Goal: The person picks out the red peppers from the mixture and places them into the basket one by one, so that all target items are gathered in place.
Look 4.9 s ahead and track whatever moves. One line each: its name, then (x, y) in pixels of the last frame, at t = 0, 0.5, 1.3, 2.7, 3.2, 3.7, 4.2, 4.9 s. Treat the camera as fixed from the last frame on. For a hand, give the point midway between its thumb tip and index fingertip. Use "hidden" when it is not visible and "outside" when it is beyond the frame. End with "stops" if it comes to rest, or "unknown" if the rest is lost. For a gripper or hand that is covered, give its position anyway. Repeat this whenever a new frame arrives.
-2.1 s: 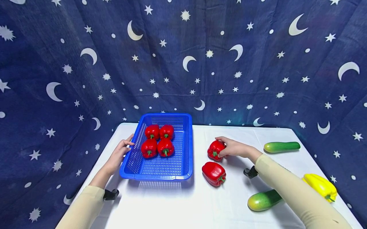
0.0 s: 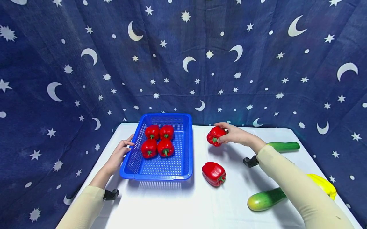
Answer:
red bell pepper: (216, 136) (207, 129) (187, 132) (150, 155) (148, 160) (148, 164) stops
right hand: (217, 134) (208, 126) (187, 130) (149, 153) (146, 158) (145, 163) stops

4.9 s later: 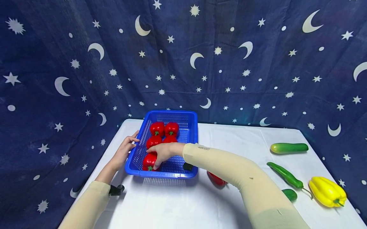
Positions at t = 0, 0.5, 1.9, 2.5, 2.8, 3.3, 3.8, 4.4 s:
right hand: (151, 161) (152, 160) (206, 135) (222, 153) (222, 161) (220, 168) (219, 171) (220, 171)

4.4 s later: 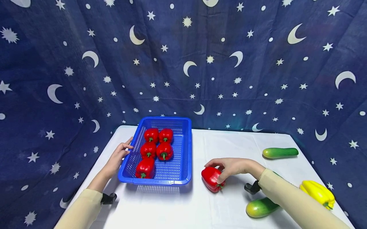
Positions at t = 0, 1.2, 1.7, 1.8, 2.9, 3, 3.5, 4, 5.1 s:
red bell pepper: (213, 179) (214, 177) (214, 177) (214, 177) (214, 179) (214, 179) (214, 179) (214, 179) (214, 154)
right hand: (213, 176) (216, 172) (215, 175) (215, 175) (214, 177) (214, 177) (214, 177) (214, 177) (216, 151)

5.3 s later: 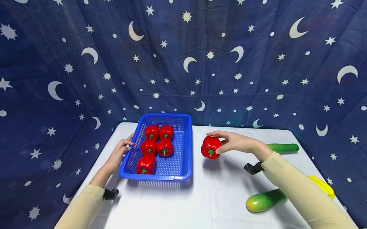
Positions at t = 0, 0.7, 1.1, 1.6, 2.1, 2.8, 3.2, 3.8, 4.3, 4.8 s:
red bell pepper: (211, 147) (200, 146) (193, 146) (183, 146) (174, 148) (167, 156) (167, 160) (165, 164) stops
right hand: (213, 144) (202, 143) (196, 143) (185, 143) (175, 145) (167, 155) (166, 159) (164, 163) (163, 165) (163, 166)

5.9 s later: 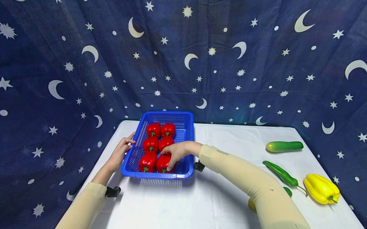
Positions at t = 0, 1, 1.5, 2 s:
right hand: (165, 163) (168, 155) (170, 150) (178, 143)

